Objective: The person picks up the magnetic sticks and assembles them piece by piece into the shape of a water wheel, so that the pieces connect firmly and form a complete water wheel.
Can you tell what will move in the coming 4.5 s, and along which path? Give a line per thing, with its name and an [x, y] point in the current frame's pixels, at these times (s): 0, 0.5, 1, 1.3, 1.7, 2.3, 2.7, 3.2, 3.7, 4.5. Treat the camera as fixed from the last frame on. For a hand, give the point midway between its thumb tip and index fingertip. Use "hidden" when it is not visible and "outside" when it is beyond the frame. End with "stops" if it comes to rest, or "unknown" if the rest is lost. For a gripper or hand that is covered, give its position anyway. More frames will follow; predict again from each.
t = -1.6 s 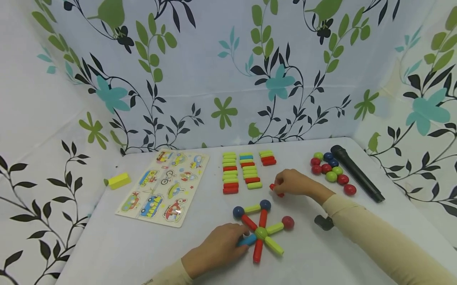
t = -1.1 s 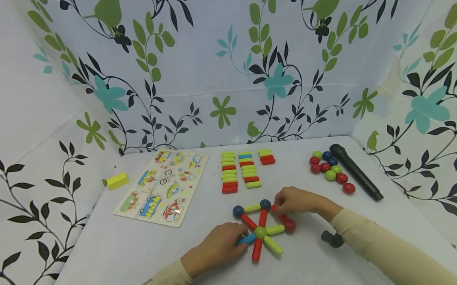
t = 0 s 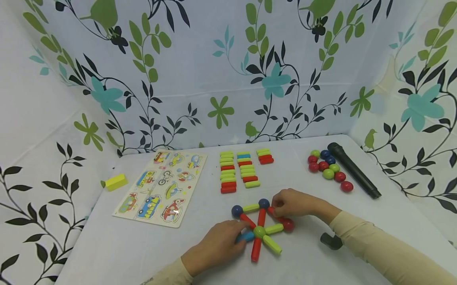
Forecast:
red magnetic stick: [276, 215] [275, 214] [276, 214] [273, 212] [262, 207] [258, 206] stops
red magnetic ball: [313, 167] [313, 167] [313, 167] [313, 167] [312, 169] [299, 193] [291, 233] stops
left hand: [245, 236] [245, 235] [238, 215] [237, 219] [233, 227] [233, 231] stops
right hand: [269, 214] [273, 201] [310, 168] [309, 167] [307, 168] [295, 195] [284, 234] [282, 232] [277, 178] [263, 162]

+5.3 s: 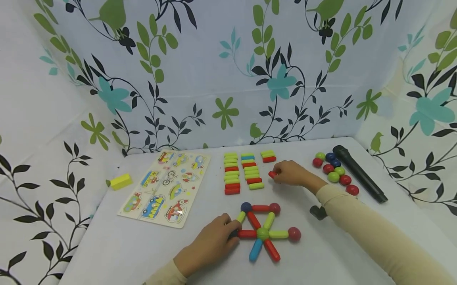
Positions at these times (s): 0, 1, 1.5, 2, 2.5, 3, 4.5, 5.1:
red magnetic stick: [273, 175] [285, 221] stops
red magnetic ball: [352, 190] [352, 190] [352, 190] [351, 191] [351, 191] [351, 192] [287, 263] [287, 262]
right hand: [270, 179] [278, 221] [282, 212] [340, 181] [344, 190] [344, 191] [278, 266] [277, 226]

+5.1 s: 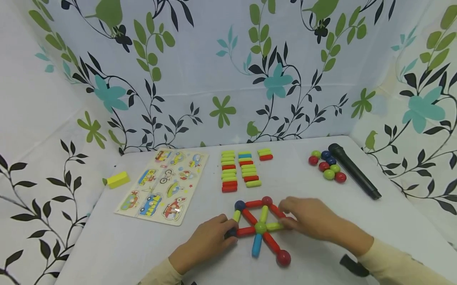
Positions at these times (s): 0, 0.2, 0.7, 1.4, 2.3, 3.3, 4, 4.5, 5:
lime green magnetic stick: [253, 184] [253, 184] [251, 185] [271, 197] hidden [288, 238] hidden hidden [287, 231]
right hand: [274, 222] [261, 194] [249, 186] [268, 202] [282, 246] [281, 252] [280, 249] [277, 250] [275, 258]

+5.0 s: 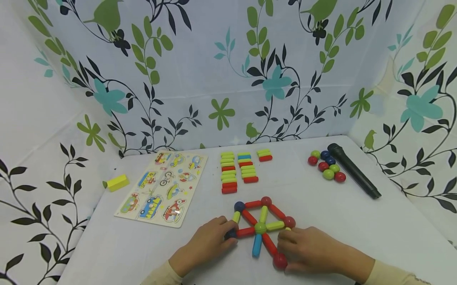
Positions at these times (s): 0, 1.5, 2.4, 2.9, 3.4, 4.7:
red magnetic ball: [280, 261] [286, 254] stops
right hand: [276, 259] [281, 253] [279, 247] [279, 248] [285, 231] [321, 175]

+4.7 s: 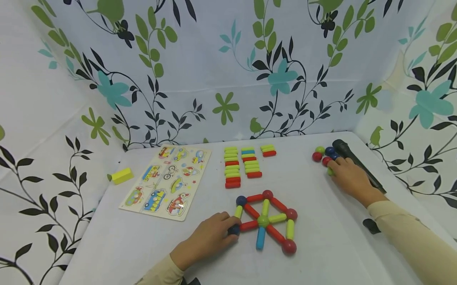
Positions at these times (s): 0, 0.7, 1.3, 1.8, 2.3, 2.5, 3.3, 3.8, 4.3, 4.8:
lime green magnetic ball: [331, 171] [271, 233] [266, 242] [261, 249] [256, 257] stops
red magnetic stick: [269, 154] [269, 154] [269, 154] [269, 154] [269, 154] [269, 154] [272, 158] [279, 168] [273, 218] [270, 255]
right hand: [325, 171] [269, 232] [254, 263] [250, 262] [248, 236] [262, 176] [269, 161] [274, 172] [267, 221] [264, 258]

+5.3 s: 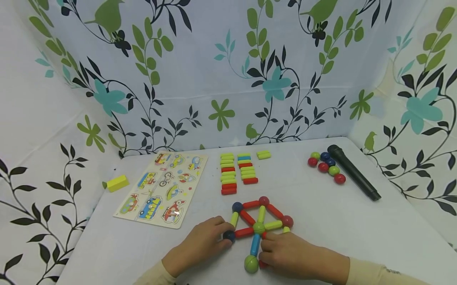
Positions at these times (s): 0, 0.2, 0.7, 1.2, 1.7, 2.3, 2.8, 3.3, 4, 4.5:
left hand: [230, 238] [229, 237] [229, 237] [229, 237] [230, 239] [231, 239] [230, 239] [231, 239] [225, 195] [224, 197]
right hand: [258, 266] [256, 266] [255, 268] [243, 272] [251, 274] [250, 272] [253, 269] [253, 269] [265, 255] [276, 249]

